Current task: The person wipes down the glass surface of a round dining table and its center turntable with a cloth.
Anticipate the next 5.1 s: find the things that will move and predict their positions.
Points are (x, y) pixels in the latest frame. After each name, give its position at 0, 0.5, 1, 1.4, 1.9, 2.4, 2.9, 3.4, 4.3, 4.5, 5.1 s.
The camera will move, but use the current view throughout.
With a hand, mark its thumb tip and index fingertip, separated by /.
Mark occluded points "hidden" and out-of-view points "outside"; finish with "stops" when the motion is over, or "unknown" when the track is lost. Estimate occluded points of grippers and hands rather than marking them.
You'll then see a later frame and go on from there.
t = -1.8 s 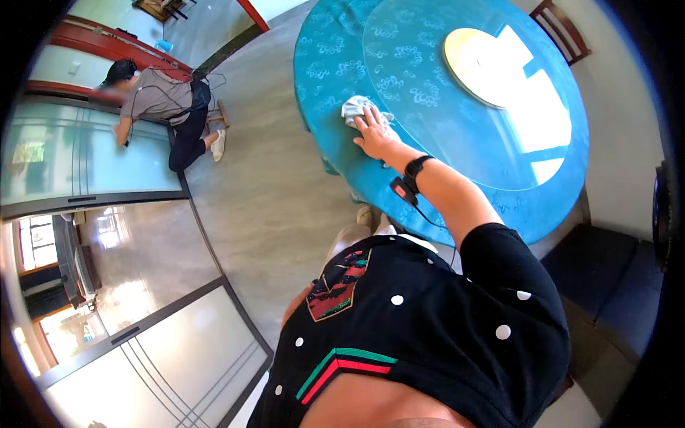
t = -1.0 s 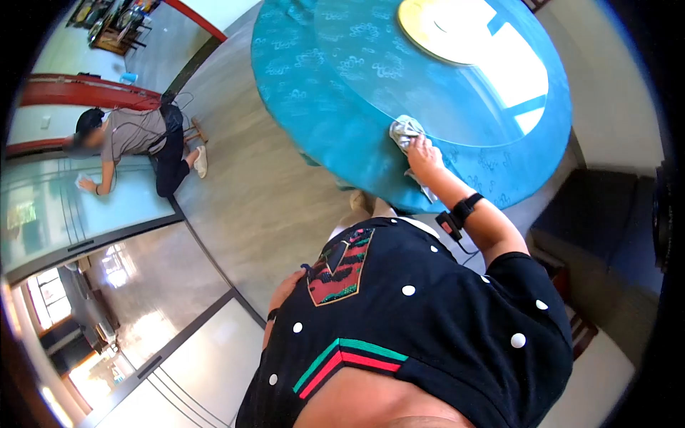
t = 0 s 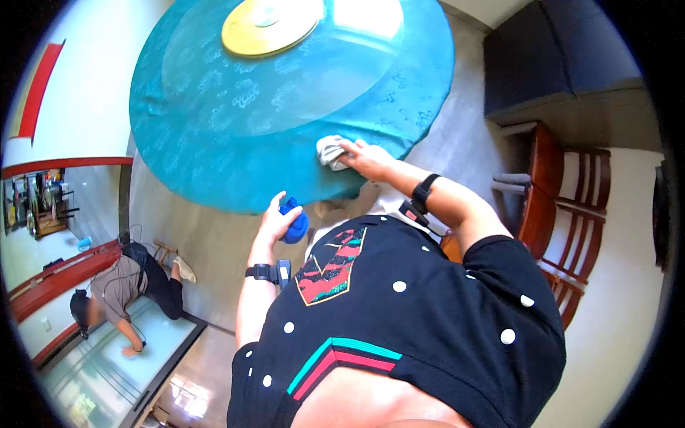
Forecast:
light grey cleaning cloth: (332, 152) (437, 65) (424, 53) (429, 53) (429, 18) (425, 26) outside (419, 31) (401, 6) outside outside
dark blue cloth: (294, 221) (360, 184) (366, 197) (381, 164) (423, 130) (427, 133) (427, 135) (428, 110) (431, 77) stops
left hand: (300, 211)/(282, 193) (363, 183)/(342, 148) (367, 198)/(349, 156) (387, 160)/(369, 142) (426, 123)/(386, 98) (423, 122)/(382, 104) (422, 121)/(380, 104) (422, 94)/(390, 97) (423, 68)/(411, 77) stops
right hand: (355, 163)/(341, 158) (444, 83)/(439, 71) (435, 68)/(429, 63) (441, 69)/(432, 66) (440, 30)/(433, 26) (440, 34)/(432, 33) outside (435, 35)/(427, 38) (416, 6)/(412, 10) outside outside

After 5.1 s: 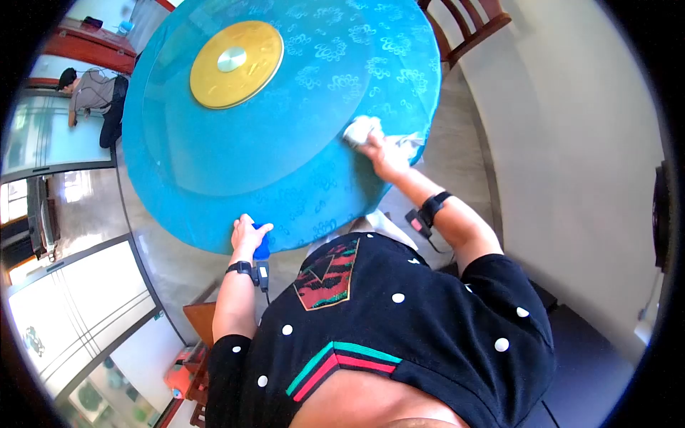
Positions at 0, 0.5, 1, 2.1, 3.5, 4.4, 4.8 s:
light grey cleaning cloth: (363, 132) (403, 81) (396, 147) (368, 163) (364, 167) (335, 195) (221, 259)
dark blue cloth: (261, 243) (262, 241) (262, 241) (262, 237) (284, 329) (296, 342) (291, 342)
left hand: (271, 228)/(250, 223) (269, 227)/(249, 223) (269, 226)/(249, 223) (267, 226)/(249, 223) (278, 320)/(277, 322) (291, 335)/(292, 338) (281, 333)/(284, 336)
right hand: (379, 157)/(361, 147) (404, 102)/(397, 87) (408, 159)/(393, 150) (384, 162)/(370, 153) (369, 184)/(369, 171) (350, 209)/(350, 193) (231, 258)/(230, 252)

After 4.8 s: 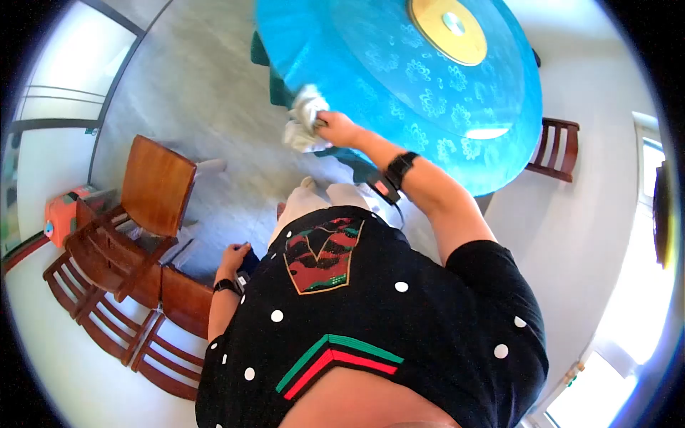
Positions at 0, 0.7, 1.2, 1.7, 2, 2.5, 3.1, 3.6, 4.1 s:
light grey cleaning cloth: (306, 119) (379, 108) (275, 28) (277, 28) (331, 116) (314, 51) outside outside outside
dark blue cloth: (249, 261) (231, 255) (218, 250) (184, 207) (166, 181) (143, 142) hidden hidden (146, 39)
left hand: (248, 244)/(244, 249) (260, 275)/(257, 281) (213, 231)/(211, 237) (198, 218)/(197, 226) (184, 199)/(182, 209) (143, 126)/(143, 138) (128, 107)/(127, 121) (140, 75)/(136, 88) (154, 29)/(147, 40)
right hand: (323, 128)/(321, 122) (381, 140)/(377, 113) (282, 36)/(276, 17) (277, 44)/(276, 31) (329, 123)/(333, 108) (297, 49)/(325, 49) outside outside outside

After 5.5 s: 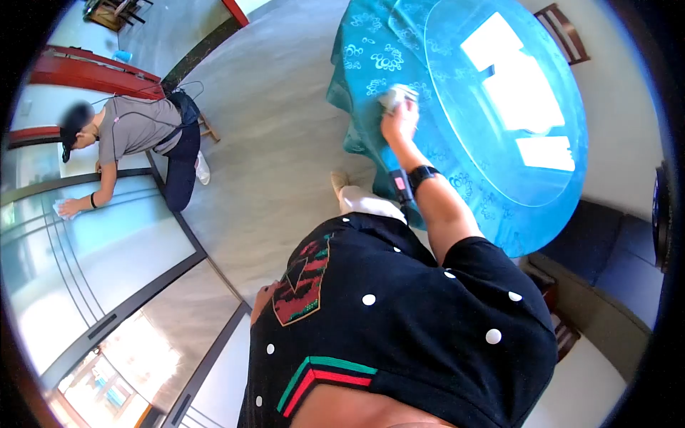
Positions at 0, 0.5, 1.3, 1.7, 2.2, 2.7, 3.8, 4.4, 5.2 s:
light grey cleaning cloth: (398, 97) (406, 92) (389, 70) (422, 85) (407, 25) (436, 101) (304, 46) (377, 40) (393, 78)
dark blue cloth: hidden hidden (205, 193) hidden hidden hidden hidden hidden (200, 150)
left hand: (276, 282)/(275, 289) (258, 253)/(257, 262) (205, 180)/(203, 191) (205, 177)/(203, 187) (204, 194)/(200, 202) (215, 171)/(211, 179) (215, 193)/(212, 204) (211, 175)/(209, 188) (203, 139)/(198, 150)
right hand: (390, 107)/(398, 100) (406, 109)/(411, 94) (390, 85)/(393, 74) (400, 85)/(426, 85) (401, 34)/(411, 25) (428, 114)/(440, 105) (318, 39)/(317, 39) (378, 26)/(400, 25) (382, 76)/(398, 73)

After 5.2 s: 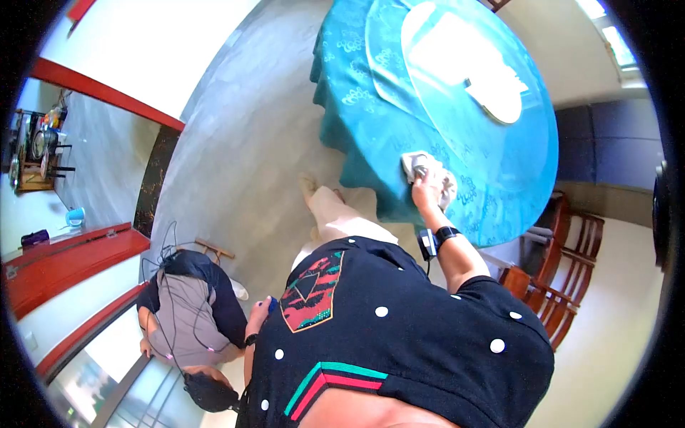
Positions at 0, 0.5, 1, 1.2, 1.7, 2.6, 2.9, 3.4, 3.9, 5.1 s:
light grey cleaning cloth: (428, 173) (361, 47) (381, 72) (387, 125) (365, 24) (404, 128) (401, 70) outside (374, 117) (376, 31)
dark blue cloth: (272, 305) (221, 262) (198, 189) (192, 161) (184, 97) (197, 59) (205, 26) outside outside hidden
left hand: (268, 296)/(267, 304) (213, 247)/(216, 256) (210, 212)/(207, 224) (203, 176)/(200, 189) (194, 82)/(189, 89) (202, 51)/(195, 60) (215, 19)/(208, 26) outside outside outside
right hand: (418, 175)/(429, 165) (365, 44)/(365, 36) (386, 78)/(379, 66) (392, 132)/(385, 118) (366, 32)/(372, 25) (401, 119)/(405, 135) (394, 63)/(403, 75) outside (381, 113)/(380, 130) (381, 29)/(387, 42)

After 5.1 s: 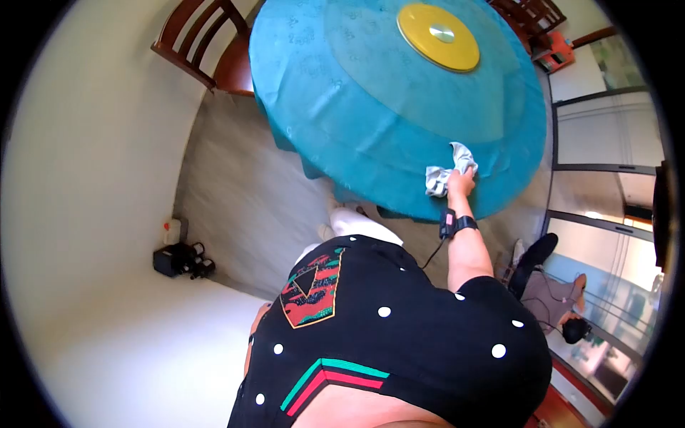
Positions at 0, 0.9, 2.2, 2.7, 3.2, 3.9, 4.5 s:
light grey cleaning cloth: (449, 171) (386, 150) (283, 27) (285, 42) (275, 40) (257, 51) (267, 25)
dark blue cloth: hidden (197, 210) (243, 59) (286, 98) hidden hidden (270, 228)
left hand: (275, 302)/(273, 309) (200, 197)/(196, 202) (245, 41)/(255, 51) (289, 41)/(303, 23) (272, 38)/(283, 29) (248, 51)/(258, 44) (263, 29)/(270, 22)
right hand: (454, 168)/(467, 162) (381, 148)/(392, 139) (268, 52)/(292, 33) (287, 91)/(304, 95) (256, 208)/(263, 218) (255, 203)/(258, 211) (262, 220)/(273, 232)

